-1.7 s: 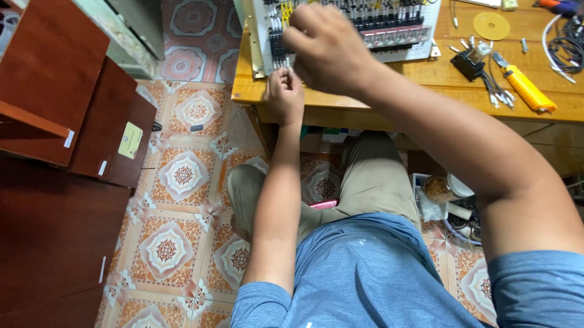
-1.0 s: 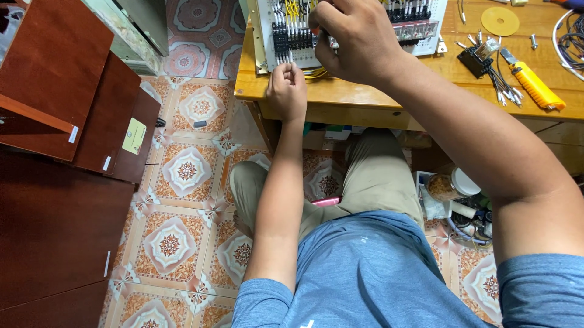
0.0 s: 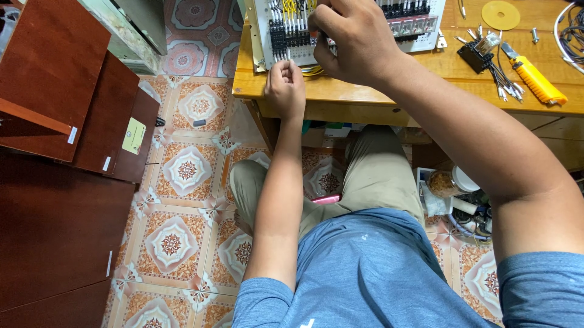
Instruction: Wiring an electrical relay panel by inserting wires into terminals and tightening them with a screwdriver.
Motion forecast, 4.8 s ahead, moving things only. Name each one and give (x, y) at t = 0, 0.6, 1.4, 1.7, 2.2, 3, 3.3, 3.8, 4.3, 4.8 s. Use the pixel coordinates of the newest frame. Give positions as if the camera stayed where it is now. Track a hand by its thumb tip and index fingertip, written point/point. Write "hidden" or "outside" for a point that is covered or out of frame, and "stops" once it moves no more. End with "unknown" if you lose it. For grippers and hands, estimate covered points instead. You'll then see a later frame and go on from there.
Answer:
orange and blue screwdriver: (319, 35) (319, 38) hidden hidden hidden hidden hidden (287, 51) stops
right hand: (328, 39)/(321, 30) (325, 44)/(319, 34) (308, 50)/(307, 44) (294, 50)/(302, 48) (282, 64)/(282, 63) (294, 48)/(290, 46) (285, 62)/(282, 61) (289, 61)/(288, 57) (290, 60)/(285, 52) (286, 56)/(269, 37)

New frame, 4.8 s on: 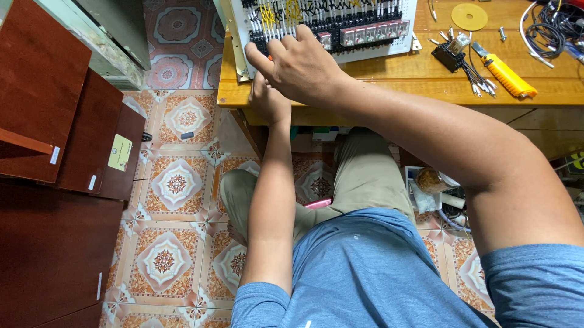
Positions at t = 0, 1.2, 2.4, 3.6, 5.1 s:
orange and blue screwdriver: (271, 58) (272, 55) hidden (349, 54) (378, 83)
left hand: (271, 73)/(272, 78) (270, 74)/(273, 80) (271, 73)/(271, 79) (291, 72)/(285, 73) (296, 79)/(291, 78)
right hand: (269, 63)/(251, 45) (271, 64)/(257, 45) (269, 59)/(262, 55) (359, 43)/(365, 45) (391, 68)/(392, 70)

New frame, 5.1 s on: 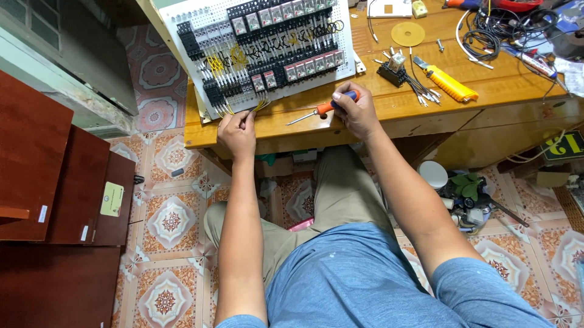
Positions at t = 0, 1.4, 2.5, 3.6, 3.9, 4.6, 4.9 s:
orange and blue screwdriver: (324, 108) (429, 70) (393, 101) (356, 125) (356, 128) (348, 125) (339, 126)
bunch of yellow wires: (253, 111) (251, 111) (238, 117) stops
short black wire with white ends: hidden hidden (378, 108) (325, 137) (326, 136) (303, 152) (257, 136)
left hand: (254, 113)/(249, 113) (252, 109)/(242, 107) (285, 112)/(286, 108) (328, 139)/(333, 134) (325, 140)/(325, 137) (305, 133)/(304, 132) (247, 112)/(245, 112)
right hand: (332, 94)/(335, 95) (422, 80)/(433, 84) (377, 107)/(381, 104) (329, 126)/(329, 125) (328, 127)/(329, 127) (326, 129)/(326, 119) (325, 133)/(320, 117)

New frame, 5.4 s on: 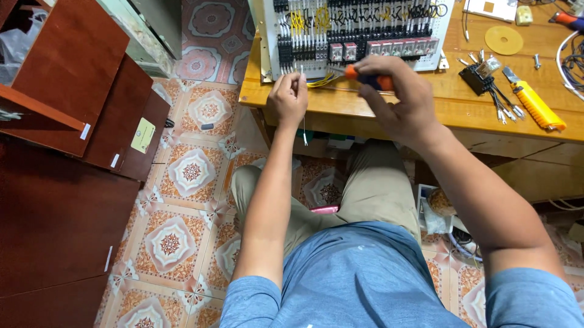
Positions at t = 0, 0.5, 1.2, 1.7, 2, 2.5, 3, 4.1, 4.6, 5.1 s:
orange and blue screwdriver: (356, 74) (318, 63) (308, 63) (301, 63) (298, 62) (302, 53) (304, 45) hidden (300, 56) (295, 63)
left hand: (304, 76)/(303, 80) (301, 76)/(302, 83) (297, 83)/(295, 86) (299, 79)/(296, 84) (298, 80)/(296, 87) (299, 74)/(300, 78) (299, 73)/(300, 78) (299, 73)/(300, 84) (298, 74)/(295, 87) (296, 75)/(290, 91)
right hand: (362, 88)/(362, 73) (320, 69)/(317, 61) (301, 95)/(294, 86) (289, 79)/(289, 68) (296, 76)/(292, 67) (299, 67)/(297, 58) (306, 61)/(301, 52) (304, 67)/(304, 57) (301, 67)/(297, 63) (295, 72)/(293, 68)

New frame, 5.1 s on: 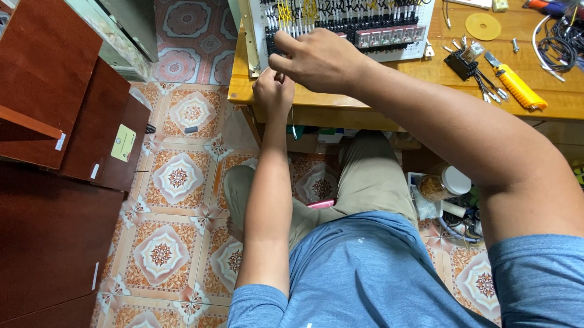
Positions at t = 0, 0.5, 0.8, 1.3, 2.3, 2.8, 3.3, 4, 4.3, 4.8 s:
orange and blue screwdriver: (287, 56) hidden hidden hidden (297, 47) (291, 52) hidden hidden hidden hidden
left hand: (286, 69)/(280, 86) (285, 71)/(281, 85) (288, 66)/(289, 77) (288, 66)/(290, 76) (289, 63)/(290, 75) (283, 71)/(284, 84) (282, 73)/(287, 79) (284, 69)/(288, 79) (282, 74)/(289, 77) (284, 72)/(289, 74)
right hand: (287, 65)/(285, 61) (284, 66)/(289, 59) (289, 51)/(287, 40) (298, 49)/(293, 39) (304, 65)/(296, 54) (289, 63)/(284, 50) (282, 65)/(283, 46) (281, 65)/(284, 48) (286, 59)/(283, 48) (289, 60)/(287, 47)

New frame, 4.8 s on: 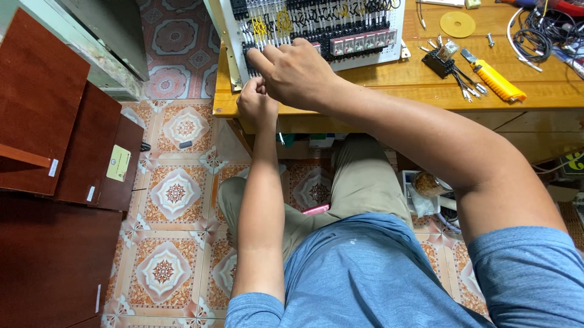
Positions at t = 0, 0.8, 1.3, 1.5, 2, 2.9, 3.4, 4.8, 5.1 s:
orange and blue screwdriver: hidden (280, 78) (438, 65) (465, 72) (463, 74) (498, 63) (478, 95) (423, 131) (430, 130)
short black wire with white ends: (278, 130) (283, 132) (285, 124) (285, 121) (283, 106) stops
short black wire with white ends: hidden hidden hidden hidden hidden (478, 87) (452, 110) (384, 133) (389, 132)
left hand: (265, 85)/(270, 86) (267, 81)/(269, 91) (271, 79)/(271, 94) (273, 79)/(273, 92) (263, 79)/(259, 84) (253, 75)/(239, 72) (246, 80)/(238, 75) (382, 140)/(390, 136) (384, 137)/(386, 136)
right hand: (265, 74)/(262, 62) (267, 76)/(278, 66) (420, 70)/(423, 70) (447, 75)/(457, 77) (455, 81)/(465, 77) (486, 63)/(491, 71) (453, 92)/(457, 95) (390, 125)/(391, 120) (394, 126)/(397, 119)

